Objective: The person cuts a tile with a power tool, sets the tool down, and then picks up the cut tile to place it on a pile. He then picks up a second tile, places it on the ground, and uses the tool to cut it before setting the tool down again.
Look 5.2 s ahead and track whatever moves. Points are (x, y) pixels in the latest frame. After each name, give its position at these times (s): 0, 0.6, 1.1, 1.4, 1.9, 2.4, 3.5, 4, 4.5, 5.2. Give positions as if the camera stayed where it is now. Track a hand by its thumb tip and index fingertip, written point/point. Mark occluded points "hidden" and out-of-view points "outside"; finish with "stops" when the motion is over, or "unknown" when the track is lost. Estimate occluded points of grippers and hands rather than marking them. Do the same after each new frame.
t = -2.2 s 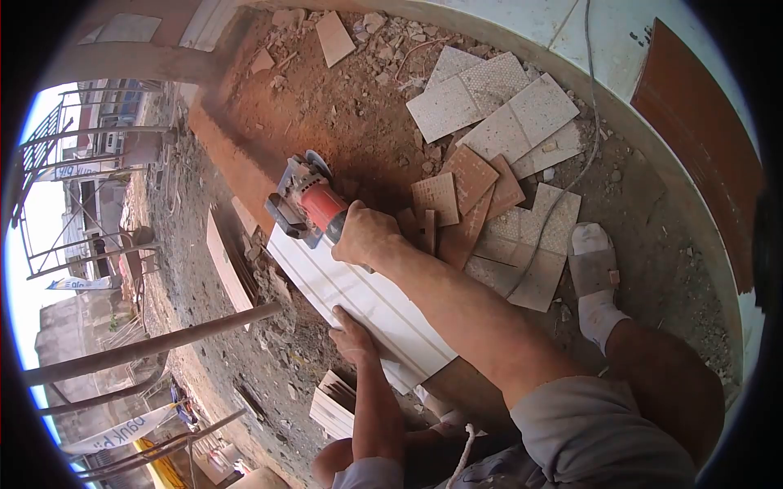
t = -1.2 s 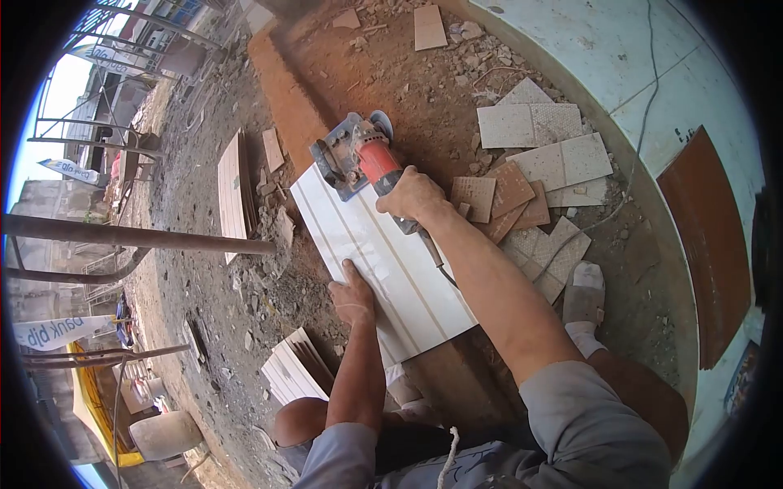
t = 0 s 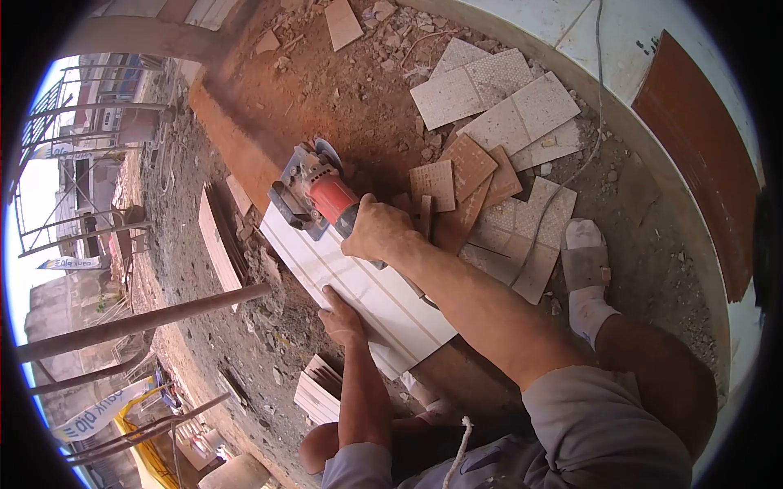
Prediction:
red angle grinder with guide plate: (327, 194) (334, 196) (338, 199) (341, 200) (343, 202) (345, 204) (354, 215) (360, 218) (361, 222) (364, 225)
left hand: (327, 287)/(332, 308) (329, 286)/(336, 308) (325, 288)/(333, 309) (326, 288)/(335, 309) (327, 286)/(337, 310) (326, 287)/(335, 309) (328, 286)/(334, 310) (329, 285)/(334, 311) (329, 286)/(333, 309) (354, 325)/(364, 335)
right hand: (355, 245)/(374, 212) (360, 250)/(378, 216) (363, 255)/(382, 220) (365, 254)/(382, 225) (368, 255)/(384, 226) (372, 259)/(387, 230) (381, 267)/(396, 239) (388, 273)/(402, 245) (390, 276)/(405, 248) (393, 280)/(407, 252)

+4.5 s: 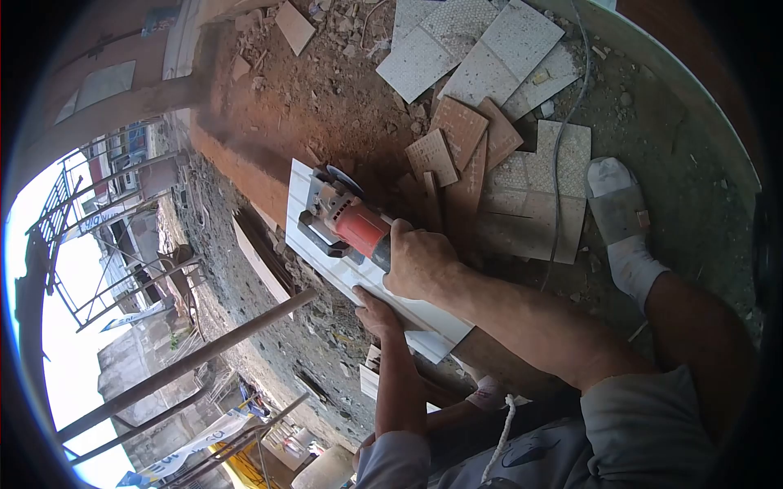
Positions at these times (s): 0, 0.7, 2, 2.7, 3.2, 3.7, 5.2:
red angle grinder with guide plate: (356, 225) (358, 228) (372, 236) (370, 237) (364, 232) (362, 235) (323, 212)
left hand: (355, 285)/(370, 303) (388, 317)/(403, 322) (387, 317)/(401, 316) (385, 319)/(404, 322) stops
right hand: (397, 271)/(408, 238) (401, 274)/(411, 241) (414, 287)/(424, 251) (410, 283)/(416, 242) (398, 268)/(407, 222) (397, 266)/(397, 219) (357, 237)/(354, 195)

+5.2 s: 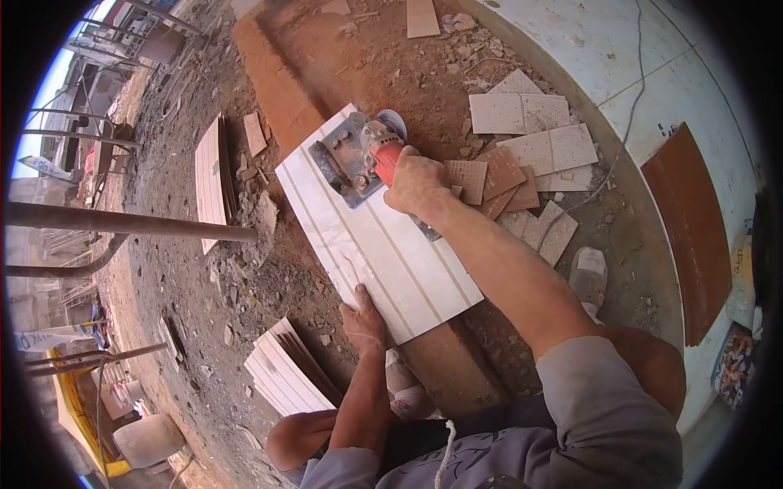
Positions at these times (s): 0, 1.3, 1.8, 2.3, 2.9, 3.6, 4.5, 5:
red angle grinder with guide plate: (384, 154) (352, 115) (349, 110) (358, 122) (367, 132) (379, 150) (399, 177) (406, 187)
right hand: (399, 193)/(418, 160) (364, 144)/(381, 113) (359, 142)/(377, 105) (366, 156)/(387, 118) (377, 168)/(395, 131) (387, 189)/(409, 149) (406, 220)/(431, 178) (413, 228)/(436, 189)

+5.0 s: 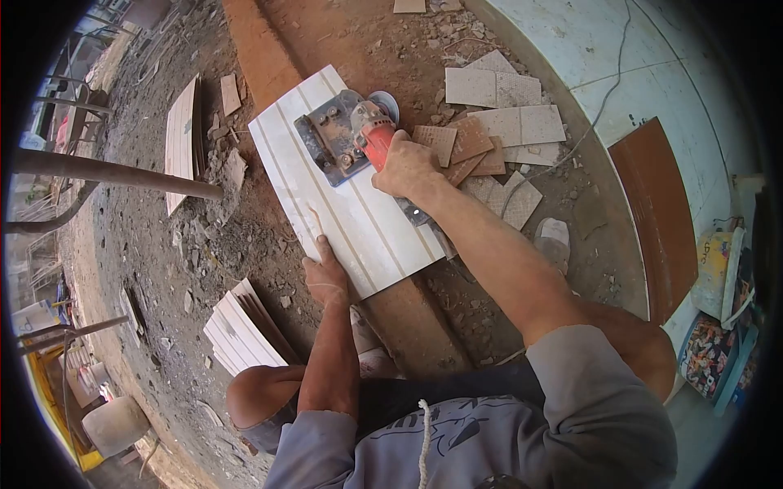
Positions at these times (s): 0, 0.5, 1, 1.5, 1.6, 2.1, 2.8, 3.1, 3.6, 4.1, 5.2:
red angle grinder with guide plate: (378, 139) (386, 150) (387, 154) (391, 160) (392, 160) (397, 166) (403, 176) (402, 180) (407, 181) (410, 179) (413, 188)
left hand: (322, 236)/(320, 264) (322, 236)/(319, 264) (322, 236)/(319, 263) (321, 236)/(320, 264) (322, 236)/(320, 264) (322, 237)/(320, 263) (322, 237)/(319, 264) (321, 236)/(318, 262) (321, 236)/(324, 254) (305, 245)/(317, 256) (326, 231)/(333, 250)
right hand: (382, 179)/(406, 145) (392, 190)/(413, 158) (392, 197)/(416, 161) (397, 202)/(421, 167) (398, 202)/(423, 168) (404, 209)/(426, 176) (410, 219)/(432, 183) (408, 221)/(433, 187) (416, 226)/(436, 192) (417, 222)/(438, 195) (422, 227)/(431, 206)

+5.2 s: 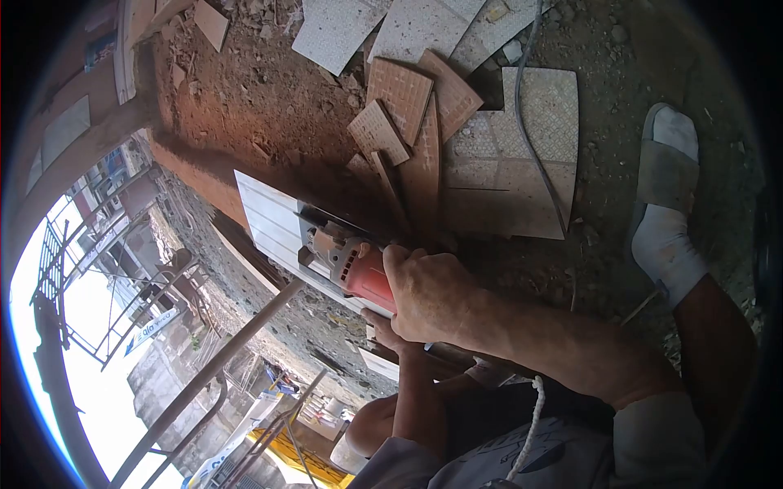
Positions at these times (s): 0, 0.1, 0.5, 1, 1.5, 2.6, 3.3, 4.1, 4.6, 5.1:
red angle grinder with guide plate: (366, 273) (365, 273) (367, 275) (344, 260) (325, 251) (346, 263) (326, 252) (254, 214) (234, 201) (241, 206)
left hand: (361, 310)/(391, 299) (361, 310)/(388, 303) (396, 302)/(364, 311) (406, 302)/(368, 306) (410, 301)/(374, 300) (384, 298)/(383, 304) (361, 310)/(381, 303) stops
right hand: (403, 311)/(408, 262) (404, 310)/(410, 262) (400, 310)/(410, 263) (381, 302)/(386, 251) (360, 290)/(363, 242) (377, 304)/(386, 253) (362, 288)/(362, 243) (284, 242)/(286, 206) (259, 228)/(262, 189) (267, 233)/(269, 192)

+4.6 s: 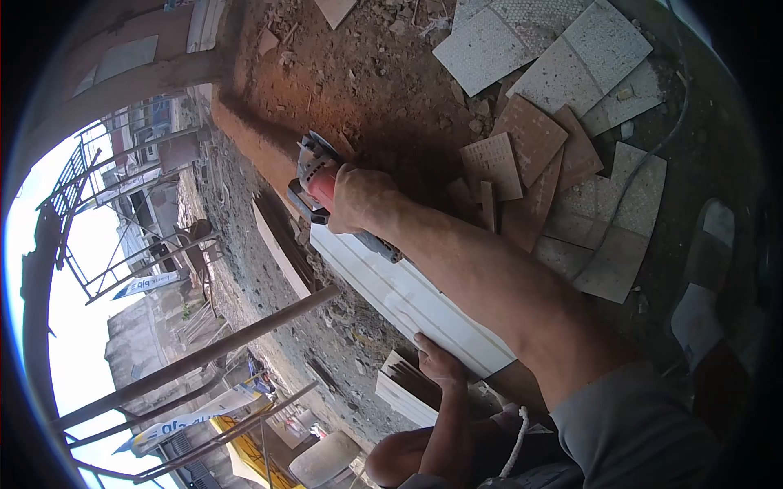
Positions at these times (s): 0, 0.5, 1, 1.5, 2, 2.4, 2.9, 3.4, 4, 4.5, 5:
red angle grinder with guide plate: (324, 182) (333, 190) (350, 202) (354, 207) (362, 210) (362, 210) (367, 214) (378, 223) (386, 231) (394, 236) (401, 244)
right hand: (345, 220)/(358, 181) (356, 228)/(366, 186) (373, 242)/(383, 204) (377, 245)/(387, 208) (402, 270)/(416, 227) (401, 266)/(414, 226) (408, 273)/(421, 233) (419, 283)/(431, 242) (427, 291)/(439, 247) (432, 299)/(446, 253) (440, 306)/(455, 257)

